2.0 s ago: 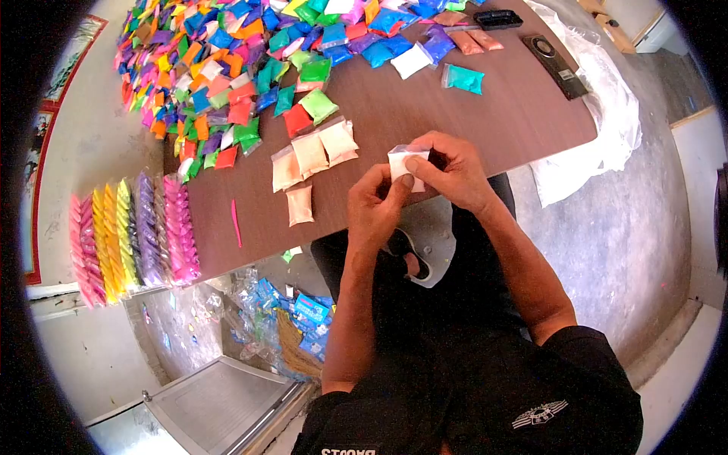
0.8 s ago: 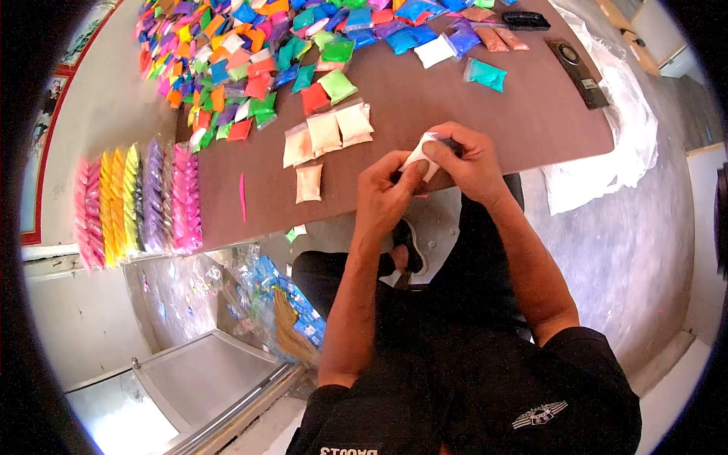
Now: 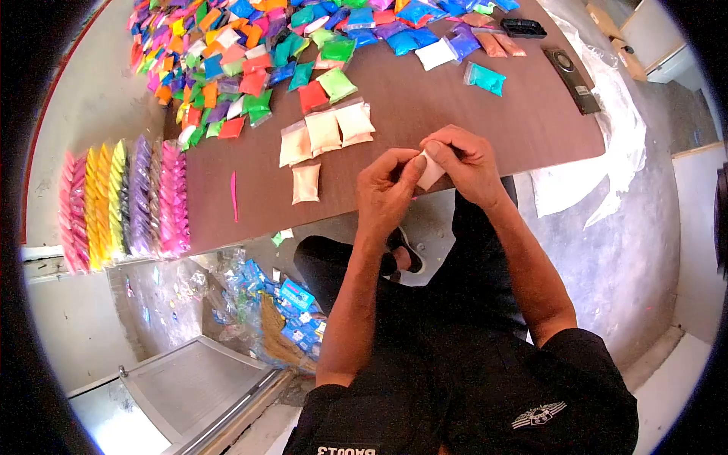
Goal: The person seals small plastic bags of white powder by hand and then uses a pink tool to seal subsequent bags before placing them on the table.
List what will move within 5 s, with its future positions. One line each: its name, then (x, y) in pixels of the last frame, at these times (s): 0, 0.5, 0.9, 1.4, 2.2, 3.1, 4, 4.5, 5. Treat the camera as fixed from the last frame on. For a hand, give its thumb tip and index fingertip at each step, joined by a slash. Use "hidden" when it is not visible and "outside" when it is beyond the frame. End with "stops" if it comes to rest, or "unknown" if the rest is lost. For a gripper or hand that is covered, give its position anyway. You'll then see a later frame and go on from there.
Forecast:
small plastic bag of white powder: (430, 169) (427, 157) (420, 157) (419, 159) (414, 170) (411, 204) (417, 258) (422, 256) (425, 254)
left hand: (420, 159)/(421, 156) (419, 161)/(421, 159) (426, 168)/(422, 160) (430, 172)/(423, 158) (416, 160)/(416, 158) (414, 203)/(403, 190) (406, 245)/(406, 245) (419, 251)/(419, 256) (425, 257)/(425, 259)
right hand: (430, 148)/(427, 148) (440, 131)/(432, 133) (437, 128)/(432, 131) (439, 131)/(435, 135) (422, 147)/(426, 151) (417, 222)/(418, 194) (421, 239)/(413, 239) (428, 241)/(419, 241) (433, 239)/(425, 239)

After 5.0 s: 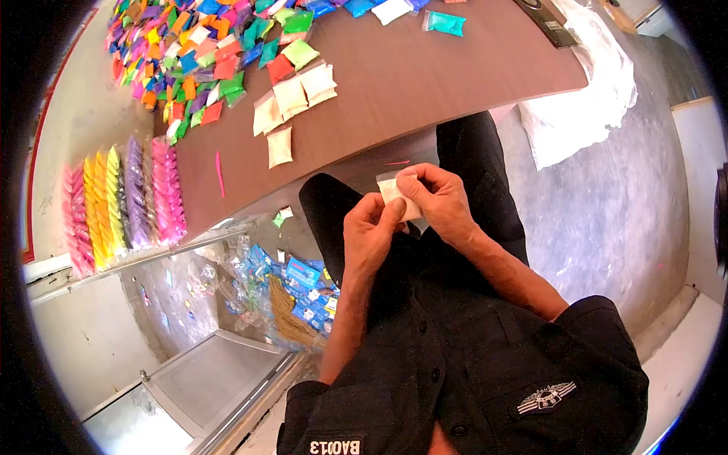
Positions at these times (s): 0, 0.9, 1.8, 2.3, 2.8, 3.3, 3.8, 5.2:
small plastic bag of white powder: (399, 197) (379, 192) (377, 196) (374, 204) (374, 211) (375, 209) (375, 202) (381, 91)
left hand: (399, 200)/(401, 203) (385, 201)/(386, 199) (382, 208)/(379, 197) (372, 202)/(374, 198) (366, 200)/(369, 198) (371, 203)/(375, 203) (374, 205)/(378, 204) (377, 90)/(382, 94)
right hand: (404, 179)/(397, 182) (386, 183)/(379, 193) (382, 180)/(378, 189) (376, 191)/(376, 190) (375, 195)/(375, 196) (376, 194)/(376, 194) (375, 192)/(374, 193) (385, 79)/(383, 78)

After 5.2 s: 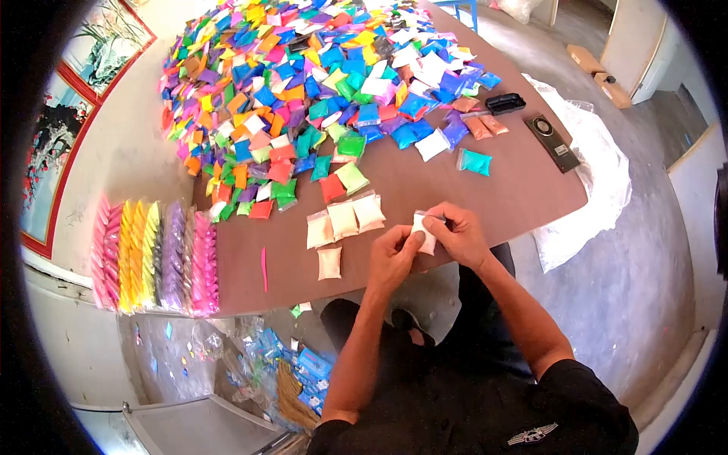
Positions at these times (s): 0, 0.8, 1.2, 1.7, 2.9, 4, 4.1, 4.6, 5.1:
left hand: (422, 233)/(424, 234) (417, 229)/(421, 231) (420, 234)/(420, 232) (424, 237)/(418, 234) (420, 234)/(420, 228) (409, 230)/(412, 228) stops

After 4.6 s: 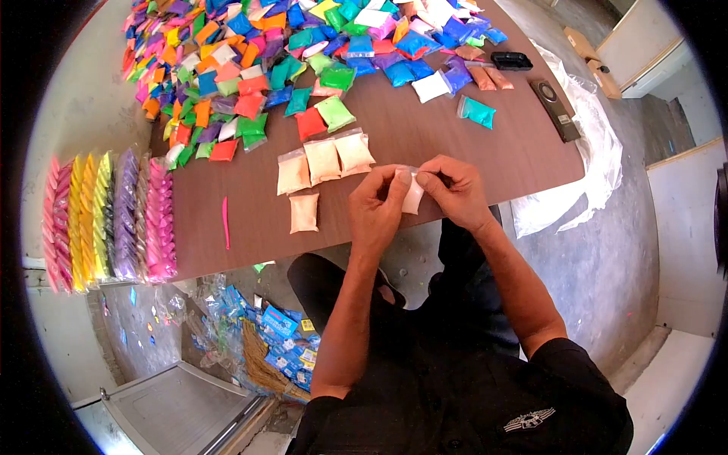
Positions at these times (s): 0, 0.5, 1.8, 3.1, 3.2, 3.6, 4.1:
small plastic bag of white powder: (411, 190) (410, 187) (412, 175) (422, 166) (422, 168) (418, 177) (416, 188)
right hand: (423, 176)/(422, 176) (422, 176)/(421, 176) (431, 161)/(426, 161) (437, 153)/(434, 161) (437, 154)/(431, 158) (432, 159)/(429, 164) (426, 168)/(424, 166)

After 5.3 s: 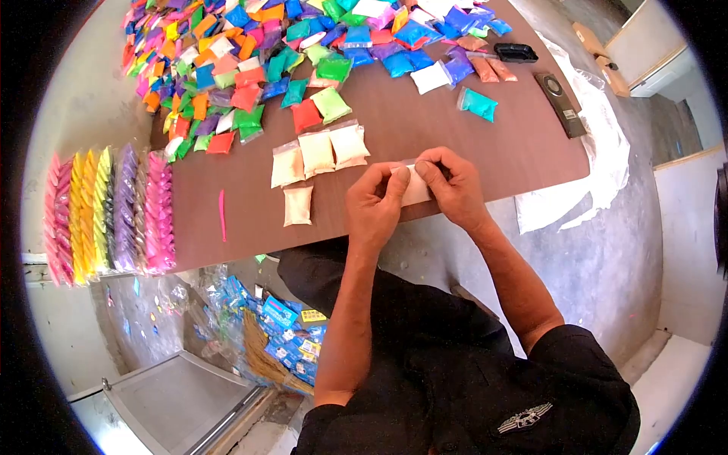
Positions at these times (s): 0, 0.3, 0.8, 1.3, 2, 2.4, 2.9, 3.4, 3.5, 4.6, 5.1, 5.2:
small plastic bag of white powder: (414, 184) (411, 184) (412, 178) (414, 173) (416, 164) (407, 163) (403, 166) (405, 174) (407, 172) stops
left hand: (405, 170)/(404, 172) (400, 169)/(402, 171) (407, 170)/(406, 164) (413, 173)/(410, 165) (421, 179)/(414, 166) (406, 174)/(393, 156) (410, 176)/(399, 160) (410, 176)/(404, 165) (404, 173)/(401, 164) (393, 166)/(396, 164) (405, 172)/(405, 166) (403, 174)/(402, 168)
right hand: (419, 167)/(419, 165) (415, 169)/(416, 167) (418, 168)/(418, 165) (423, 162)/(423, 159) (435, 151)/(431, 150) (429, 156)/(428, 158) (424, 161)/(424, 161) (421, 165)/(419, 162) (423, 163)/(422, 159) (419, 166)/(417, 163) (420, 161)/(418, 158) (416, 162)/(415, 157)

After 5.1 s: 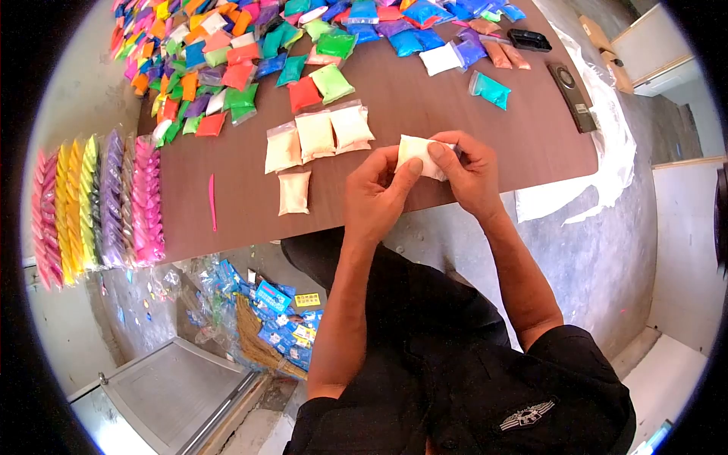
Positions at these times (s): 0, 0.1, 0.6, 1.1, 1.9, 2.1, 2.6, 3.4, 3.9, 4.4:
small plastic bag of white powder: (423, 157) (420, 158) (422, 154) (419, 152) (417, 163) (418, 165) (415, 164) (412, 159) (409, 165) (407, 168)
right hand: (431, 149)/(428, 144) (427, 149)/(426, 143) (427, 154)/(428, 144) (423, 161)/(425, 147) (421, 164)/(420, 155) (425, 161)/(422, 156) (427, 163)/(422, 157) (431, 152)/(429, 152) stops

